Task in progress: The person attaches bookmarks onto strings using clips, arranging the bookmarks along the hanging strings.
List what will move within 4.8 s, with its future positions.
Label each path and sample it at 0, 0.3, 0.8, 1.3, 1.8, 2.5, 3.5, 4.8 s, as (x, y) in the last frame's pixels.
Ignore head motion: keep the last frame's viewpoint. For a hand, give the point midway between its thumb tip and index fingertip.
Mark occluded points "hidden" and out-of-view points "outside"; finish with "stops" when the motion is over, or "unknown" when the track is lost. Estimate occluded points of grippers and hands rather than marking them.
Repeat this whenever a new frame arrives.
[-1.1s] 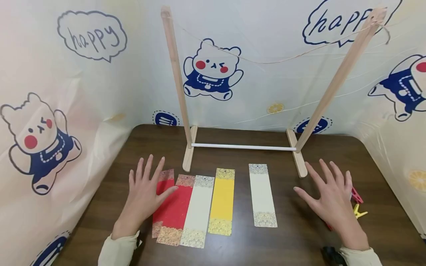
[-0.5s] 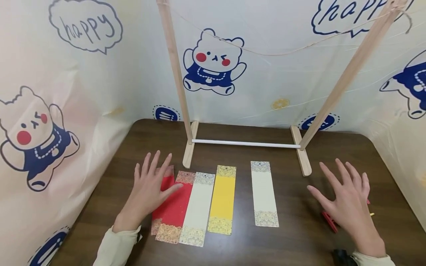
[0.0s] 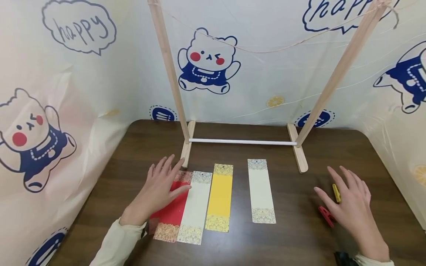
red bookmark: (157, 203) (157, 203) (157, 203) (159, 199) (164, 201) (165, 199) (164, 188) (141, 161)
red clip: (326, 216) (326, 216) (326, 216) (326, 216) (326, 216) (327, 215) (327, 214) (325, 197)
left hand: (178, 176) (175, 174) (160, 172) (151, 180) (150, 184) (152, 186) (146, 181) (123, 146)
right hand: (317, 179) (317, 184) (314, 191) (314, 195) (317, 197) (315, 208) (315, 208) (318, 200)

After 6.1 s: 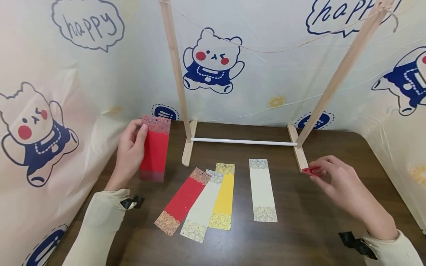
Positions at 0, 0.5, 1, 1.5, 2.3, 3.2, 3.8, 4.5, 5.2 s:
red bookmark: (155, 149) (161, 146) (169, 133) (176, 117) (178, 98) (183, 73) (186, 72) (179, 80) (184, 80)
red clip: (311, 171) (294, 146) (279, 125) (269, 101) (254, 70) (217, 14) (232, 146) (232, 146) (252, 146)
left hand: (142, 126) (148, 122) (160, 110) (168, 93) (170, 71) (176, 42) (177, 40) (170, 50) (177, 50)
right hand: (304, 174) (288, 149) (274, 126) (264, 103) (250, 69) (215, 1) outside (244, 156) (248, 149)

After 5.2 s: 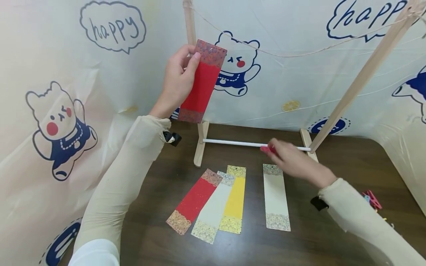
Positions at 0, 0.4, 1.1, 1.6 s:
red bookmark: (202, 82) (204, 78) (203, 74) (206, 71)
red clip: (268, 149) (263, 86) (234, 20) (227, 20)
left hand: (197, 53) (199, 48) (198, 44) (202, 42)
right hand: (262, 152) (259, 86) (233, 14) (225, 10)

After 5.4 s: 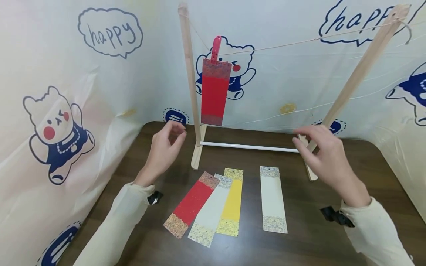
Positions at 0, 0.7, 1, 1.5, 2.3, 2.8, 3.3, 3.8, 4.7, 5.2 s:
left hand: (178, 131) (177, 169) (178, 179) (183, 196) (192, 198) (192, 200) (192, 201) stops
right hand: (289, 137) (332, 183) (345, 191) (355, 196) (351, 201) stops

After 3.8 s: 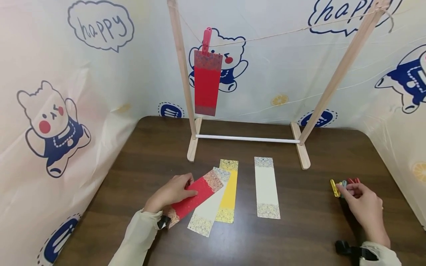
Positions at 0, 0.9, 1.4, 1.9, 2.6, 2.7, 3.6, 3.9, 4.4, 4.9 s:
red bookmark: (193, 198) (193, 200) (191, 199) (190, 191) (194, 171) (195, 169) (202, 158) (207, 155) (213, 144) (224, 125)
light blue clip: (344, 185) (345, 187) (345, 187) (342, 186) (334, 176) (331, 175) (305, 144) (298, 135) (290, 120) (281, 104)
left hand: (188, 193) (188, 194) (187, 194) (188, 187) (188, 167) (188, 164) (195, 155) (199, 151) (205, 141) (215, 122)
right hand: (338, 189) (340, 190) (340, 190) (337, 188) (328, 175) (325, 174) (298, 146) (292, 137) (283, 122) (273, 105)

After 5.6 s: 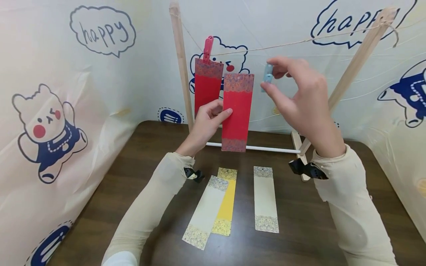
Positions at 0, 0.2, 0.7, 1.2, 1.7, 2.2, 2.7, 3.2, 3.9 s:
red bookmark: (237, 112) (235, 106) (238, 97) (237, 93) (237, 94) stops
light blue clip: (268, 75) (261, 65) (243, 34) (238, 34) (234, 49) (237, 50) (240, 58) stops
left hand: (225, 108) (225, 101) (226, 93) (225, 90) (225, 91) (225, 92) (223, 107) (222, 120) (204, 146)
right hand: (259, 73) (254, 62) (235, 26) (229, 20) (226, 36) (229, 38) (233, 47) (239, 49) (268, 99)

